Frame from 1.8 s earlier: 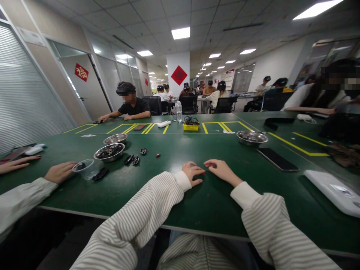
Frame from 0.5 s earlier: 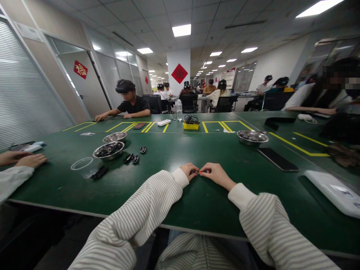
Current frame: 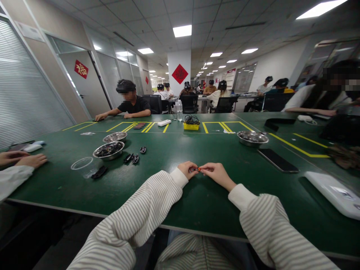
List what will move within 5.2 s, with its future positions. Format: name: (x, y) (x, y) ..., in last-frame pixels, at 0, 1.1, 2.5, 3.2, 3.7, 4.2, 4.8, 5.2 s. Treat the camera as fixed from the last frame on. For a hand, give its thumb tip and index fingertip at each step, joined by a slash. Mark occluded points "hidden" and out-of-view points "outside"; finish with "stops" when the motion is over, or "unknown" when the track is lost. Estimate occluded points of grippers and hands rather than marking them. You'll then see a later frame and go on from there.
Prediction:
small black and silver component: (196, 170) hidden (158, 153) (188, 166) (195, 172) stops
left hand: (197, 173)/(197, 169) (164, 153)/(165, 153) (192, 173)/(197, 166) (185, 166)/(188, 162) (195, 174)/(194, 171) (196, 173)/(196, 170) (197, 171)/(197, 169) (197, 172)/(199, 168)

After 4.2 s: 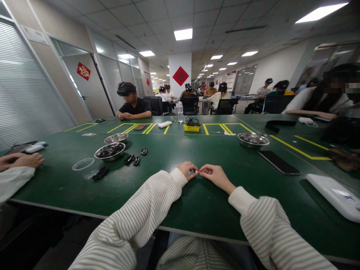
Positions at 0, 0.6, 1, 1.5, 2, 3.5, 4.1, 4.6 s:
small black and silver component: (196, 172) (196, 171) (197, 171) hidden hidden (189, 167) (196, 171) (197, 172)
left hand: (197, 174)/(197, 172) (198, 173)/(198, 170) (198, 173)/(200, 170) (169, 156)/(170, 154) (162, 156)/(161, 152) (188, 170)/(191, 164) (197, 174)/(198, 170) (197, 175)/(199, 171)

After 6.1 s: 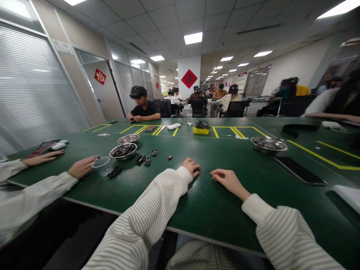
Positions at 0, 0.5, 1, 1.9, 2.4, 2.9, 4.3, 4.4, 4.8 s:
small black and silver component: (170, 157) (185, 164) (205, 173) (207, 174) hidden hidden (185, 162) (194, 167) (205, 175)
left hand: (199, 173)/(200, 168) (175, 158)/(174, 153) (203, 175)/(206, 171) (208, 176)/(210, 173) (200, 170)/(203, 168) (176, 158)/(178, 155) (185, 163)/(184, 162) (193, 168)/(193, 166) (208, 178)/(207, 176)

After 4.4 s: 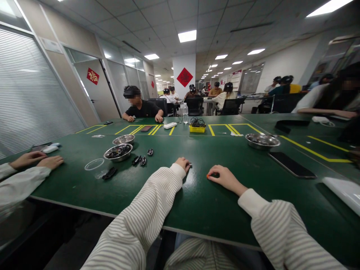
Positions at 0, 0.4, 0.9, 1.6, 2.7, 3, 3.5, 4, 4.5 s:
small black and silver component: (190, 165) (201, 173) (203, 172) hidden hidden hidden (168, 159) (180, 164) (194, 171)
left hand: (189, 166)/(189, 165) (204, 176)/(204, 174) (205, 176)/(204, 173) (189, 162)/(191, 161) (168, 151)/(168, 148) (178, 158)/(178, 155) (206, 180)/(209, 171) (173, 159)/(175, 158) (195, 174)/(197, 169)
right hand: (209, 177)/(208, 177) (208, 176)/(207, 175) (208, 174)/(206, 174) (210, 172)/(209, 173) (209, 174)/(207, 175) (209, 174)/(207, 176) (212, 172)/(209, 168) (210, 175)/(210, 174) (209, 178)/(208, 174)

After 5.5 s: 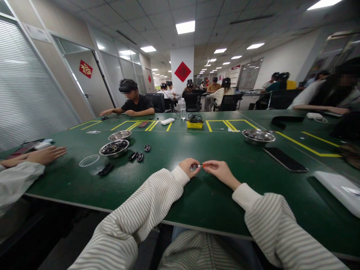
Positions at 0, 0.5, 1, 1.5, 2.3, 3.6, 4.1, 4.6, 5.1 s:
small black and silver component: (199, 167) (199, 167) (199, 168) (200, 169) hidden hidden (190, 167) (192, 171) (198, 171)
small black piece with orange tip: (204, 167) (205, 167) hidden hidden hidden (210, 171) (210, 170) (210, 170) (206, 171)
left hand: (199, 169)/(199, 166) (200, 170)/(200, 167) (201, 171)/(200, 168) (201, 171)/(203, 167) (166, 153)/(166, 152) (165, 153)/(166, 152) (194, 172)/(198, 167) (188, 173)/(197, 172) (198, 174)/(199, 171)
right hand: (205, 169)/(203, 165) (205, 170)/(203, 167) (206, 168)/(203, 167) (204, 169)/(203, 169) (206, 169)/(203, 170) (204, 174)/(203, 173) (205, 173)/(203, 172) (209, 173)/(206, 171) (204, 173)/(202, 171)

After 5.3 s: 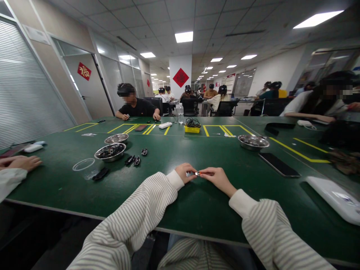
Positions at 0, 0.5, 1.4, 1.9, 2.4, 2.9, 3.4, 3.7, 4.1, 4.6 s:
small black and silver component: (196, 174) (195, 174) (195, 175) (183, 164) (176, 161) (168, 159) (162, 157) (174, 162) (191, 170) (194, 174)
left hand: (197, 177)/(196, 174) (197, 177)/(196, 173) (197, 177)/(196, 174) (184, 165)/(186, 161) (164, 157)/(165, 153) (177, 162)/(178, 161) (190, 170)/(193, 166) (165, 158)/(164, 154) (190, 174)/(193, 169) (195, 177)/(196, 175)

